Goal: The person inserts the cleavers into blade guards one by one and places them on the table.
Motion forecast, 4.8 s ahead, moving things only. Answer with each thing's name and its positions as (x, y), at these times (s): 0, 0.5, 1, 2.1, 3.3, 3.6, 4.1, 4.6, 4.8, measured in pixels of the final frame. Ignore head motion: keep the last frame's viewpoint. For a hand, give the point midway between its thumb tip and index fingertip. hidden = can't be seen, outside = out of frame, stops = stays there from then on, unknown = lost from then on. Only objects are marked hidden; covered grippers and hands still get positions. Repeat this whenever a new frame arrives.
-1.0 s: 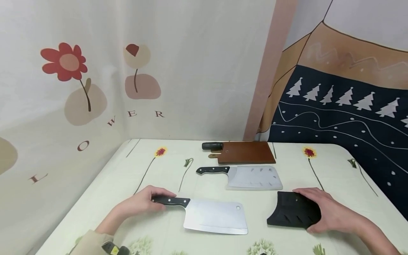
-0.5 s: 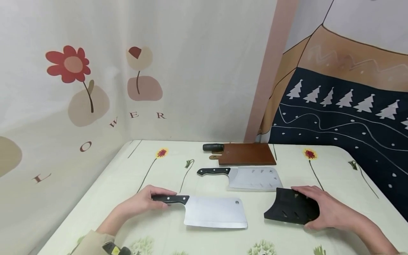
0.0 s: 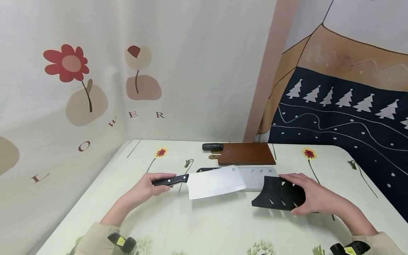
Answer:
steel cleaver with black handle: (205, 183) (211, 174) (212, 175) (208, 179) (205, 194) (206, 194) (207, 194) (213, 195) (214, 193)
black slotted blade guard: (280, 194) (270, 190) (268, 190) (265, 192) (265, 198) (263, 198) (260, 197) (261, 195) (263, 194)
left hand: (167, 183) (172, 177) (174, 178) (170, 177) (170, 185) (172, 184) (172, 184) (178, 186) (179, 185)
right hand: (279, 195) (269, 190) (267, 190) (264, 191) (263, 196) (262, 197) (259, 195) (260, 194) (262, 193)

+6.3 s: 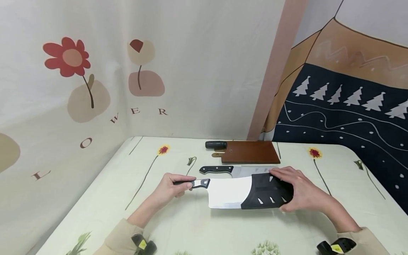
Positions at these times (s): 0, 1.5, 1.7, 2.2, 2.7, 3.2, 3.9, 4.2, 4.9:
steel cleaver with black handle: (224, 191) (227, 191) (234, 190) (235, 190) (235, 188) (238, 183) (239, 189) (242, 196) (244, 204)
black slotted blade guard: (270, 191) (265, 195) (261, 193) (262, 192) (260, 190) (254, 187) (256, 193) (258, 200) (260, 209)
left hand: (188, 183) (193, 182) (198, 182) (199, 181) (199, 179) (207, 178) (210, 184) (206, 191) (205, 197)
right hand: (269, 191) (264, 194) (260, 192) (260, 191) (259, 189) (254, 185) (255, 193) (257, 200) (259, 208)

